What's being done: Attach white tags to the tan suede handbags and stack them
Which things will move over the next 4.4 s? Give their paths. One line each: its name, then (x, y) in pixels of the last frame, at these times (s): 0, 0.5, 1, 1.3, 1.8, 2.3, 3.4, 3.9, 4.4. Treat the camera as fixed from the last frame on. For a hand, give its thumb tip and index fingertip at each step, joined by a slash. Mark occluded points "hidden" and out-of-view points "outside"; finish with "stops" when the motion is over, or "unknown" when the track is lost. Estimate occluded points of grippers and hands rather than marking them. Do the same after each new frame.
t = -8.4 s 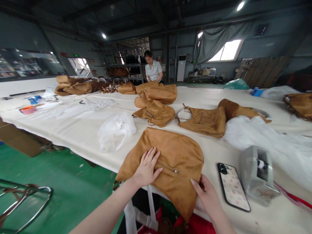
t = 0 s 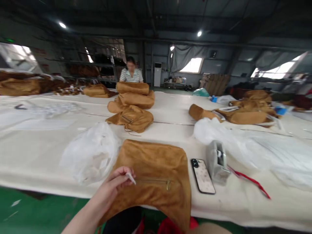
small white paper tag: (131, 178) (150, 183) (153, 185) (160, 188) (160, 190) (159, 186) stops
left hand: (129, 174)/(128, 174) (151, 181)/(147, 183) (154, 184)/(152, 186) (160, 189)/(160, 189) (159, 190)/(162, 191) (160, 189)/(162, 192) (160, 188)/(163, 191) (158, 187)/(162, 190) (157, 189)/(161, 185)

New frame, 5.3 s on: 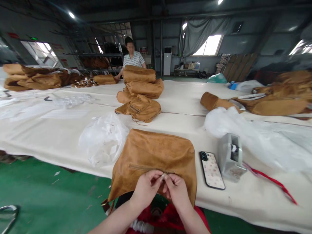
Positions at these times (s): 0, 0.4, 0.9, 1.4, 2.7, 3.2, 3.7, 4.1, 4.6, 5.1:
small white paper tag: (164, 176) (164, 175) (164, 175) (164, 177) (160, 180) (159, 180) (160, 179) (161, 179) (166, 182) (172, 177)
piece of clear tape: hidden hidden (241, 167) (238, 182) (163, 179) (162, 179) hidden hidden hidden hidden
left hand: (162, 178)/(164, 177) (161, 177)/(163, 180) (158, 178)/(161, 181) (159, 178)/(162, 178) (162, 182)/(165, 180) (158, 183)/(159, 174) (160, 183)/(164, 178) (158, 186)/(163, 182) (166, 172)/(167, 171) (167, 172)/(166, 175)
right hand: (164, 174)/(162, 186) (238, 162)/(236, 162) (240, 168)/(240, 170) (238, 180)/(238, 183) (161, 179)/(162, 187) (164, 180)/(163, 183) (164, 180)/(164, 186) (166, 177)/(165, 188) (166, 185)/(166, 186) (173, 177)/(173, 179)

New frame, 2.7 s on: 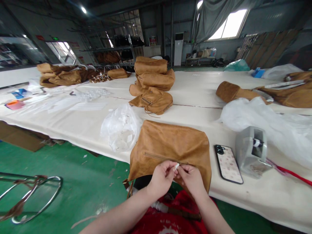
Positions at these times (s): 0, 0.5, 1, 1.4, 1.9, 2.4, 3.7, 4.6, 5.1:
small white paper tag: (176, 166) (176, 167) (177, 166) (178, 165) (182, 169) (188, 166) hidden hidden (175, 157)
left hand: (177, 169)/(179, 168) (173, 170)/(173, 162) (175, 170)/(179, 166) (173, 172)/(178, 170) (180, 160)/(181, 160) (181, 161)/(180, 164) (179, 155)/(182, 149) (167, 150)/(170, 139) (168, 154)/(168, 139)
right hand: (176, 167)/(176, 174) (179, 167)/(178, 171) (179, 167)/(179, 173) (180, 165)/(179, 175) (181, 173)/(180, 173) (187, 166)/(186, 168) (188, 166)/(185, 164) (177, 160)/(178, 160) (194, 162)/(190, 167)

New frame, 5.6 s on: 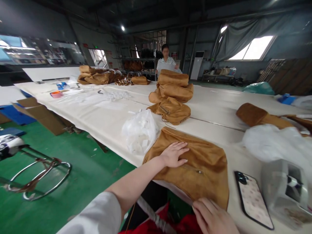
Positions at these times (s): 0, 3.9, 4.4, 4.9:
long white paper sleeve: hidden (127, 167) (122, 171) (120, 182)
left hand: (189, 162)/(190, 150) (128, 172)/(127, 164) (124, 174)/(125, 175) (121, 185)/(117, 192)

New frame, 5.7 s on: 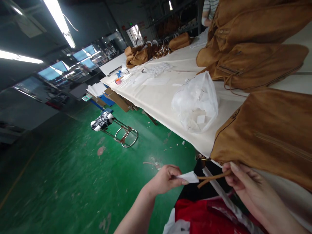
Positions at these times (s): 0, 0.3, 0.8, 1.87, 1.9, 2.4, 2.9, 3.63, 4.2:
tan suede handbag: (271, 138) (275, 138) (281, 141) (286, 141) (287, 141) (297, 144) (300, 145) (303, 146) (304, 146)
long white paper sleeve: (187, 178) (187, 185) (188, 181) (192, 177) (193, 176) (201, 172) (204, 170) (209, 169) (210, 167)
left hand: (189, 184)/(184, 188) (188, 191)/(183, 194) (190, 190)/(183, 191) (192, 175)/(189, 185) (192, 175)/(190, 185) (198, 170)/(195, 182) (199, 169)/(198, 180) (206, 168)/(206, 179) (210, 164)/(212, 175)
right hand: (231, 166)/(227, 167) (229, 165)/(226, 166) (227, 172)/(221, 173) (207, 167)/(206, 172) (206, 167)/(207, 172) (215, 164)/(215, 167) (214, 163)/(218, 168) (215, 163)/(216, 169) (219, 163)/(217, 164)

